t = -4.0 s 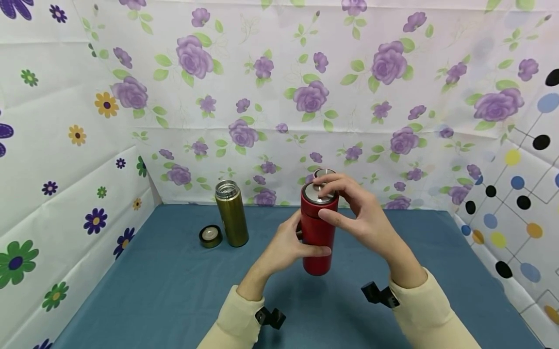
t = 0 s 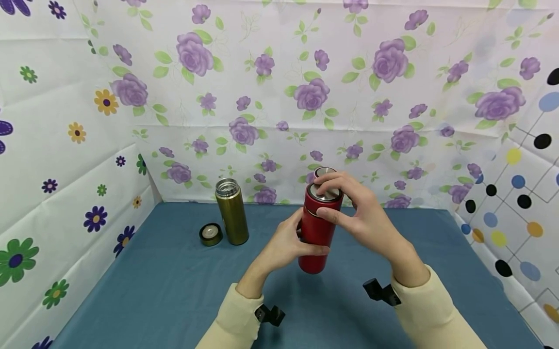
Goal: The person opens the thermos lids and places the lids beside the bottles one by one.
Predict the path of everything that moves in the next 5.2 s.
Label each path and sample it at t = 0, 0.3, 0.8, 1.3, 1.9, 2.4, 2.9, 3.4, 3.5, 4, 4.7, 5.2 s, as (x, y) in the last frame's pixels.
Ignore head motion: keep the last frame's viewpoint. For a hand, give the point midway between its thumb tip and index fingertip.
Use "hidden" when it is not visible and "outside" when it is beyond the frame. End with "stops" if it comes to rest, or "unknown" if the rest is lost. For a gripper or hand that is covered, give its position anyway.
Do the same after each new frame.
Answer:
red thermos bottle: (316, 238) (318, 241) (321, 249) (322, 255) (321, 249) (321, 246) (323, 241) (322, 233) (322, 233) (327, 230) (342, 223) (351, 221)
red thermos lid: (323, 198) (324, 199) (327, 204) (330, 208) (336, 196) (341, 193) (352, 185) (356, 184) (356, 184) (363, 182) (383, 183) (401, 186)
left hand: (320, 227) (321, 229) (324, 237) (324, 246) (323, 239) (323, 237) (326, 232) (325, 225) (326, 225) (330, 223) (344, 215) (353, 214)
right hand: (314, 205) (318, 206) (325, 209) (329, 212) (329, 200) (333, 195) (345, 185) (347, 186) (346, 186) (357, 189) (382, 189) (398, 193)

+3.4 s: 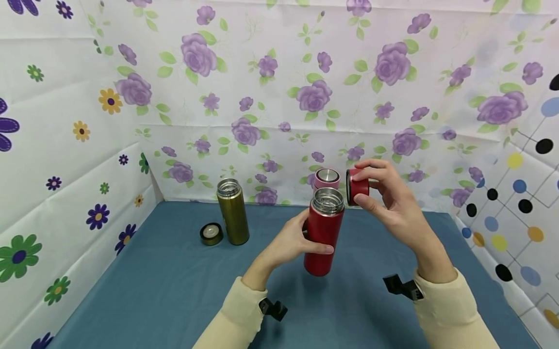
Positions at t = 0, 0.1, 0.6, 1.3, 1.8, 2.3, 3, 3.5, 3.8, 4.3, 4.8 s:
red thermos bottle: (323, 234) (323, 234) (327, 231) (342, 224) (351, 223) (364, 218) (376, 212) (388, 213) (392, 214) (395, 216) (398, 215)
red thermos lid: (357, 186) (357, 186) (364, 184) (384, 186) (402, 188) (413, 197) (421, 212) (424, 223) (423, 229) (417, 239) (415, 242)
left hand: (326, 226) (327, 226) (331, 224) (345, 216) (353, 216) (363, 212) (375, 206) (387, 209) (389, 210) stops
right hand: (349, 188) (348, 187) (358, 190) (383, 191) (399, 195) (410, 202) (417, 216) (418, 223) (417, 229) (411, 238) (410, 241)

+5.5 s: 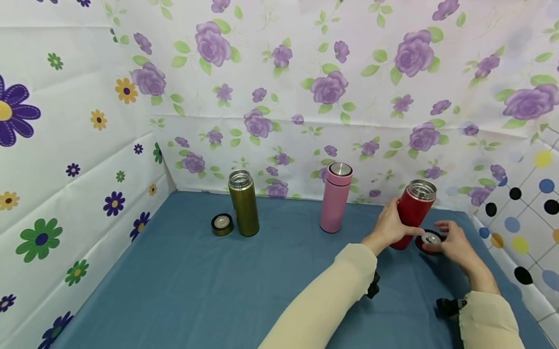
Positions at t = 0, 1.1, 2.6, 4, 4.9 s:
left hand: (406, 211) (388, 199) (360, 187) (330, 178) (327, 179)
right hand: (423, 232) (434, 190) (402, 181) (364, 185) (350, 189)

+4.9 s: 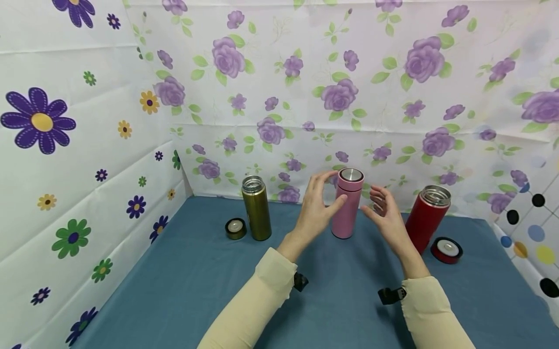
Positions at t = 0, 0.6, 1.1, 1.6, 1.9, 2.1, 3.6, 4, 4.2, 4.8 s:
left hand: (337, 183) (341, 182) (344, 180) (346, 180) (346, 180) (347, 180) (352, 179) (351, 181) (351, 182) (350, 186)
right hand: (361, 194) (354, 198) (348, 198) (344, 198) (341, 198) (340, 200) (340, 201) (339, 202) (338, 204) (336, 211)

